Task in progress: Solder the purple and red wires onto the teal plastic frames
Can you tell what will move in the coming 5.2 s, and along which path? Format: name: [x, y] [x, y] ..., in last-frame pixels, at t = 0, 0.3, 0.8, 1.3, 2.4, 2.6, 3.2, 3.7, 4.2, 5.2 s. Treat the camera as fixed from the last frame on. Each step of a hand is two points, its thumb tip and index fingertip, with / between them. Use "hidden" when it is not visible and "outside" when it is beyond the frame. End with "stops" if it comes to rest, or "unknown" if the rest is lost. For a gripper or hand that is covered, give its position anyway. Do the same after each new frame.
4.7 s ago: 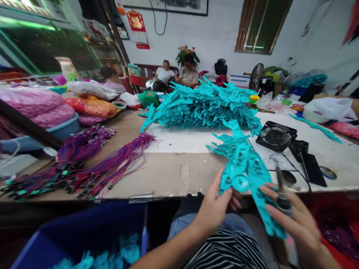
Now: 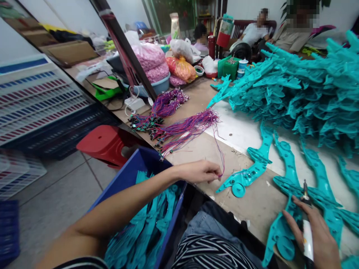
white soldering iron: [307, 232] [307, 231] [307, 232] [316, 239] outside [341, 181] [354, 202] [358, 200] [275, 151] [289, 143]
purple and red wire set: [220, 157] [210, 102] [212, 78] [207, 73] [298, 83] [307, 125] [274, 168] [261, 166] [252, 148] [253, 150]
left hand: [217, 176]/[217, 181] [212, 81]/[210, 83] [217, 43]/[221, 46] [210, 33]/[211, 32] [279, 83]/[278, 95] [317, 135]/[293, 143] [287, 205]/[283, 190] [246, 162]/[244, 159] [256, 163]/[244, 163] [255, 177]/[246, 180]
right hand: [285, 213]/[293, 199] [285, 213]/[292, 199] [287, 213]/[294, 200] [295, 213]/[300, 202] [326, 175]/outside [293, 162]/[316, 140] [289, 170]/[295, 153] [291, 177]/[294, 163] [269, 138]/[260, 138] [268, 134]/[261, 129]

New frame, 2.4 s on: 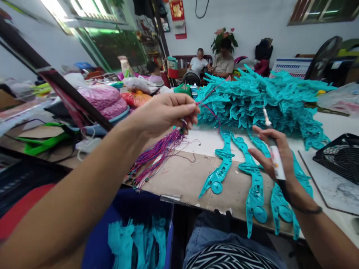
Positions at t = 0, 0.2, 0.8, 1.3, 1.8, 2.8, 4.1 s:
white soldering iron: [275, 155] [249, 148] [258, 157] [260, 155] [231, 145] [232, 136] [269, 213]
purple and red wire set: [203, 106] [220, 124] [221, 155] [214, 158] [214, 148] [213, 149] [217, 164]
left hand: [196, 107]/[196, 114] [219, 129]/[214, 136] [229, 174]/[233, 169] [201, 158]/[205, 158] [218, 158]/[213, 162] [219, 169]/[216, 175] [221, 182]/[219, 185]
right hand: [246, 148]/[259, 133] [224, 147]/[234, 130] [228, 153]/[229, 141] [232, 157]/[232, 148] [224, 137]/[219, 139] [219, 135]/[213, 133] [245, 195]/[238, 191]

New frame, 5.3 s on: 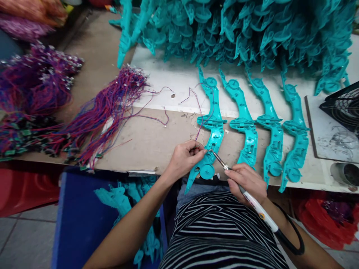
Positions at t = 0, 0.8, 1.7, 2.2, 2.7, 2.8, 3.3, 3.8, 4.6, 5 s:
white soldering iron: [255, 205] [230, 162] [257, 181] [264, 195] [261, 196] [262, 196] [262, 196] [272, 196] [265, 173] [264, 172]
purple and red wire set: [200, 127] [200, 125] [203, 122] [207, 121] [207, 122] [207, 122] [207, 121] [207, 121] [185, 129] [180, 126]
left hand: [205, 151]/[203, 153] [204, 151]/[203, 153] [210, 144]/[209, 146] [212, 144]/[211, 146] [212, 144]/[211, 146] [212, 144]/[211, 146] [212, 144]/[211, 146] [211, 144]/[211, 146] [187, 115]/[183, 116] [188, 100]/[188, 107]
right hand: [229, 177]/[221, 172] [211, 146]/[206, 134] [234, 158]/[230, 144] [236, 168]/[231, 163] [236, 169]/[228, 163] [236, 168]/[229, 162] [237, 168]/[230, 162] [243, 167]/[238, 158] [246, 153]/[246, 142] [245, 153]/[244, 142]

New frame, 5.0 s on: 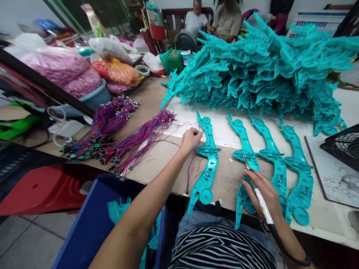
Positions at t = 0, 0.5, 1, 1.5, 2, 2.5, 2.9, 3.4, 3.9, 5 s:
white soldering iron: [261, 202] [265, 204] [262, 196] [262, 194] [263, 200] [255, 206] [310, 183] [338, 176] [316, 184] outside
purple and red wire set: hidden hidden hidden [141, 141] [145, 139] [138, 62] [229, 95] [254, 162] [246, 155] [248, 156]
left hand: [202, 133]/[202, 137] [204, 136]/[204, 137] [138, 154]/[139, 154] [148, 139]/[139, 144] [151, 140]/[142, 144] [114, 4]/[127, 23] [224, 90]/[223, 94] [243, 164]/[230, 162] [245, 175]/[232, 174] [249, 181]/[235, 176]
right hand: [245, 181]/[243, 171] [245, 185]/[244, 172] [251, 194]/[243, 184] [251, 191]/[244, 179] [247, 188]/[246, 172] [237, 187]/[236, 174] [266, 157]/[285, 139] [287, 167]/[283, 153] [284, 159]/[277, 146] outside

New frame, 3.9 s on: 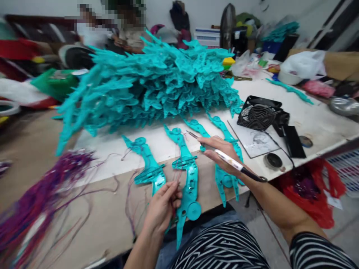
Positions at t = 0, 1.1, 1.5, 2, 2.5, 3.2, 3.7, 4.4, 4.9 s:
white soldering iron: [227, 159] [282, 146] [281, 163] [244, 210] [240, 213] [239, 217] [243, 213] [218, 187] [208, 186]
left hand: [183, 182]/[179, 185] [192, 183]/[183, 184] [192, 177]/[188, 180] [192, 186]/[191, 189] [192, 186]/[191, 190] [191, 187]/[190, 190] [191, 186]/[190, 191] [191, 189]/[190, 191] [191, 183]/[190, 185]
right hand: [203, 152]/[196, 143] [264, 136]/[262, 137] [257, 152]/[254, 150] [220, 197]/[210, 195] [216, 200]/[206, 198] [215, 202]/[208, 201] [219, 198]/[210, 195] [199, 178]/[192, 173] [191, 177]/[182, 172]

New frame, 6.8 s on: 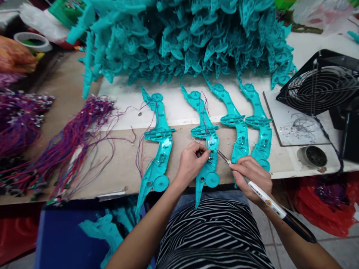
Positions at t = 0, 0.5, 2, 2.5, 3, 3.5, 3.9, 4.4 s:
white soldering iron: [262, 195] [262, 195] [262, 197] [269, 180] [268, 165] [248, 165] [236, 170] [218, 164]
teal plastic frame: [162, 137] [162, 137] [162, 137] [162, 137] [162, 137] [162, 137] [151, 137] [152, 138]
teal plastic frame: [208, 135] [208, 135] [208, 135] [208, 135] [208, 136] [180, 135] [160, 137] [160, 137]
teal plastic frame: [237, 123] [237, 123] [237, 123] [237, 123] [237, 123] [236, 125] [221, 127] [204, 127]
purple and red wire set: [206, 127] [206, 127] [206, 128] [207, 127] [175, 115] stops
left hand: [208, 151]/[208, 153] [207, 151]/[208, 154] [208, 151]/[208, 155] [208, 152]/[208, 155] [216, 158]/[208, 142] [179, 170]/[177, 152] [160, 169]/[151, 148] [59, 179]/[63, 181]
right hand: [235, 171]/[228, 169] [235, 170]/[228, 168] [235, 172]/[227, 169] [247, 159]/[243, 147] [252, 147]/[254, 134] [232, 154]/[234, 139] [221, 166]/[223, 142] [201, 159]/[209, 140]

